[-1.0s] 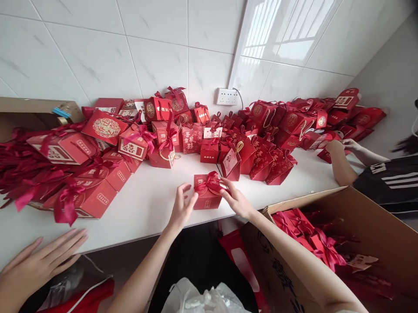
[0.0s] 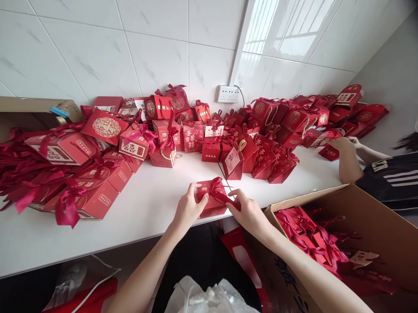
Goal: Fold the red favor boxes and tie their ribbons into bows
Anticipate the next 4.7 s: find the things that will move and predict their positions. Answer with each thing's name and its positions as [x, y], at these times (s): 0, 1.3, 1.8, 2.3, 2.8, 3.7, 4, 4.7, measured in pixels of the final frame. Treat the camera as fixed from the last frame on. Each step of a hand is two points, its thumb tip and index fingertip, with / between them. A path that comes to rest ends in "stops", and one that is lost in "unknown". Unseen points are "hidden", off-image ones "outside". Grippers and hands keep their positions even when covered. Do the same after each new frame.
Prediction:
left hand: [207, 194]/[202, 190] [214, 195]/[214, 192] [214, 188]/[212, 189] [210, 182]/[208, 178] [207, 182]/[203, 187] [212, 184]/[210, 184] [213, 186]/[214, 188] [203, 183]/[201, 187]
right hand: [227, 202]/[227, 199] [227, 200]/[227, 199] [226, 207]/[226, 213] [230, 186]/[233, 193] [210, 208]/[210, 203] [206, 215]/[203, 214] [201, 216]/[198, 216] [218, 177]/[221, 183]

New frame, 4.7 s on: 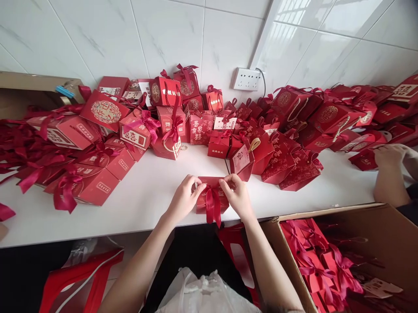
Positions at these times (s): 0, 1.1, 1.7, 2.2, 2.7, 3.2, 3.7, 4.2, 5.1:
red favor box with ribbon bow: [212, 197] [213, 195] [212, 197] [212, 197] [211, 196] [211, 197] [219, 199] [368, 275] hidden
left hand: [204, 184]/[201, 188] [204, 182]/[194, 193] [213, 186]/[213, 189] [215, 189]/[212, 190] [199, 185]/[191, 195] [200, 180]/[195, 190] [195, 185]/[194, 193] [201, 192]/[198, 193] [203, 192]/[200, 193]
right hand: [220, 179]/[223, 186] [232, 179]/[232, 195] [228, 199]/[232, 216] [223, 217]/[222, 232] [226, 182]/[231, 196] [231, 192]/[231, 203] [225, 217]/[232, 187] [416, 302]/[358, 253] unknown

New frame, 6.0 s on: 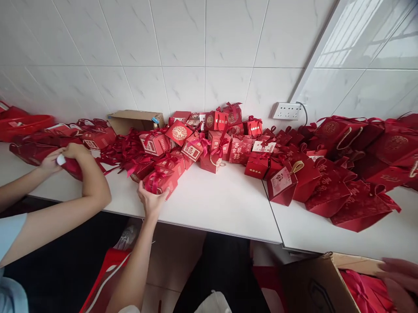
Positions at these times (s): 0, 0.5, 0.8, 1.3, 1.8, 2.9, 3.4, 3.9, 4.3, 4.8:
red favor box with ribbon bow: [159, 182] [267, 215] [267, 214] [271, 216] [274, 220] hidden hidden hidden hidden hidden
red favor box with ribbon bow: [174, 165] [174, 165] [174, 165] [174, 165] [174, 165] [174, 165] [174, 165] [172, 165] [239, 204] [366, 234]
left hand: [170, 190]/[145, 182] [268, 240]/[246, 208] [273, 193]/[262, 197] [261, 198]/[249, 206] [259, 201]/[252, 210] [259, 213]/[258, 212] unknown

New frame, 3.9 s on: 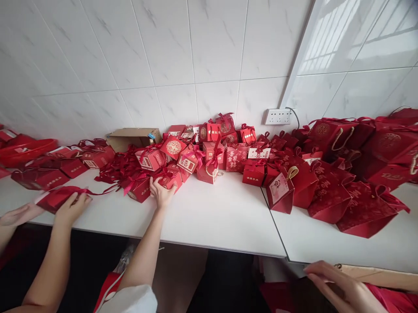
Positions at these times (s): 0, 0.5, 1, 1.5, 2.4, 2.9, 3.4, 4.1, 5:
red favor box with ribbon bow: [169, 179] [239, 216] [373, 243] outside outside hidden hidden hidden hidden
red favor box with ribbon bow: [139, 189] [139, 189] [139, 189] [139, 189] [139, 189] [139, 189] [162, 197] [264, 220] [262, 221]
left hand: [174, 184]/[160, 176] [243, 231]/[230, 211] [261, 238]/[264, 224] [255, 240]/[267, 225] [262, 244]/[268, 229] [142, 194]/[122, 189] [168, 210]/[156, 197] [244, 240]/[236, 224] [249, 245]/[239, 254]
right hand: [311, 279]/[308, 279] [259, 262]/[268, 221] [405, 257]/[335, 238] outside outside unknown

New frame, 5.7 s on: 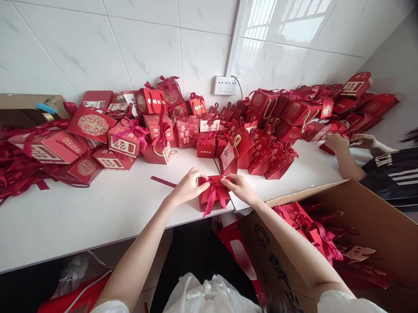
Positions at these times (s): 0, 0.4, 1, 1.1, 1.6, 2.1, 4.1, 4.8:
red favor box with ribbon bow: [213, 194] [209, 195] [210, 197] [210, 197] [284, 201] [376, 261] hidden hidden
red favor box with ribbon bow: [125, 140] [125, 140] [125, 140] [125, 140] [125, 140] hidden [148, 155] [223, 192]
left hand: [208, 182]/[207, 181] [200, 186]/[198, 187] [195, 189]/[195, 185] [191, 187]/[193, 183] [198, 193]/[198, 193] [199, 194]/[200, 194] [159, 165]/[117, 147] [207, 196]/[206, 198]
right hand: [220, 178]/[228, 186] [218, 181]/[228, 190] [216, 196]/[219, 179] [214, 212]/[212, 179] [293, 197]/[264, 195] [368, 270]/[405, 265] [245, 223]/[240, 218] [235, 189]/[238, 193]

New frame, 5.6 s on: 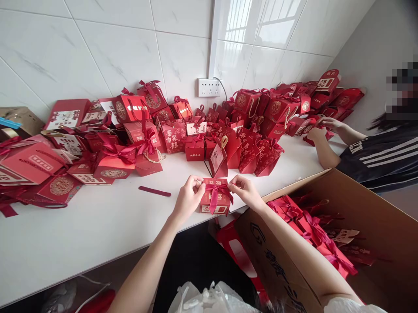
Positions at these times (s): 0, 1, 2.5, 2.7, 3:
left hand: [204, 185]/[203, 184] [220, 190]/[218, 192] [204, 185]/[197, 195] [203, 186]/[197, 196] [201, 187]/[203, 184]
right hand: [226, 184]/[234, 187] [227, 199]/[231, 209] [227, 183]/[232, 193] [227, 185]/[231, 192] [230, 185]/[234, 182]

